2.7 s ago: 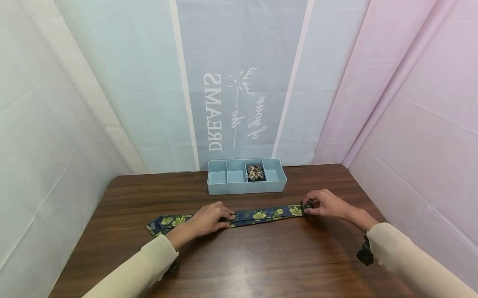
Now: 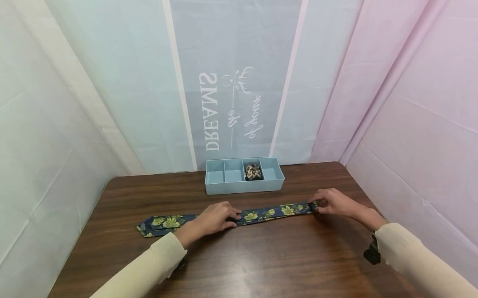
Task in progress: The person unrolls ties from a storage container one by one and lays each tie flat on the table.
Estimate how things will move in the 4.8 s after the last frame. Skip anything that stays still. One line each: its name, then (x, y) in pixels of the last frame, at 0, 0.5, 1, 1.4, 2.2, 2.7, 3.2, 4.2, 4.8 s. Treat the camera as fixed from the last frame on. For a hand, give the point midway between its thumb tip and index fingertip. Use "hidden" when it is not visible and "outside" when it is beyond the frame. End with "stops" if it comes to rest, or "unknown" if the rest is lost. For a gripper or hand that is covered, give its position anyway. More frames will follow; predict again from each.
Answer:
left hand: (242, 224) (240, 223) (237, 224) (236, 224) (237, 223) (251, 221) (251, 222) (248, 223) (246, 224)

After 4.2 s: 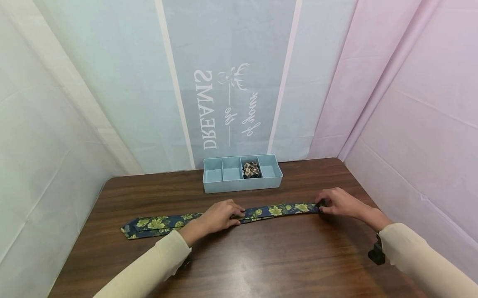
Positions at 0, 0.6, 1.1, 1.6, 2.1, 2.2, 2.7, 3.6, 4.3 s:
navy tie with green flowers: (240, 215) (240, 216) (239, 217) (238, 216) (238, 216) (238, 216) (237, 216) (230, 218) (230, 218)
left hand: (246, 221) (244, 222) (244, 222) (243, 222) (241, 222) (241, 222) (240, 222) (216, 213) (178, 210)
right hand: (323, 207) (324, 207) (329, 204) (331, 205) (334, 205) (334, 205) (334, 205) (334, 203) (332, 201)

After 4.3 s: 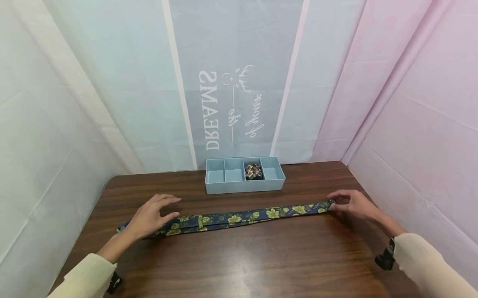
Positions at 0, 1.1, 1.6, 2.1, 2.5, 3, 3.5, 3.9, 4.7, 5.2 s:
navy tie with green flowers: (231, 219) (231, 220) (230, 220) (230, 219) (231, 219) (230, 219) (230, 219) (230, 219) (233, 200) (234, 199)
left hand: (180, 210) (146, 221) (142, 223) (139, 223) (142, 228) (143, 228) (141, 230) (140, 224) (143, 201) (149, 198)
right hand: (335, 205) (334, 205) (334, 206) (335, 206) (335, 206) (335, 206) (336, 205) (338, 202) (343, 185) (342, 186)

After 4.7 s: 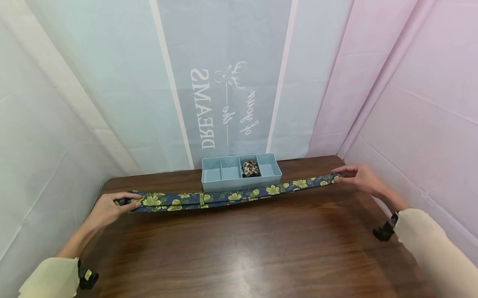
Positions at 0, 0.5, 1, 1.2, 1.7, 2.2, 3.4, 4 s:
left hand: (140, 203) (146, 200) (152, 201) (153, 202) (155, 204) (155, 205) (173, 181) (199, 174)
right hand: (339, 178) (338, 179) (335, 182) (334, 184) (332, 185) (332, 185) (320, 167) (306, 160)

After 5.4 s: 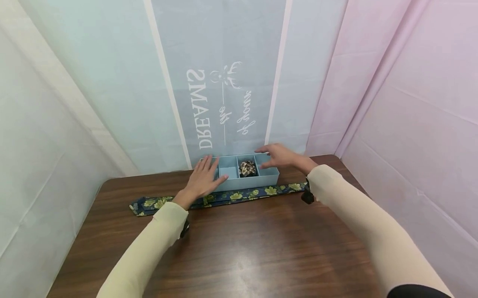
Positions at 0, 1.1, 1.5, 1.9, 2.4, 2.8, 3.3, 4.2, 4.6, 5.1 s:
right hand: (261, 160) (248, 167) (247, 169) (246, 170) (247, 168) (247, 165) (249, 161) (251, 157) (251, 161) (252, 171)

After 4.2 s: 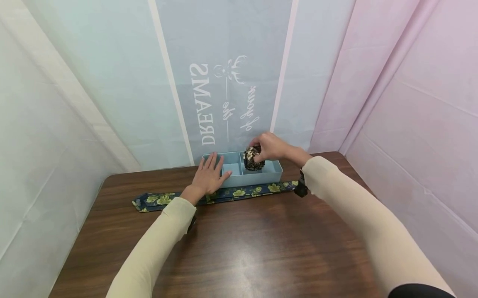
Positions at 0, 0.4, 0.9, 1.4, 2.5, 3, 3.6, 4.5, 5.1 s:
rolled black tie with cream flowers: (254, 159) (254, 163) (255, 172) (256, 188) (253, 212) stops
right hand: (254, 154) (255, 159) (255, 168) (257, 185) (253, 207) stops

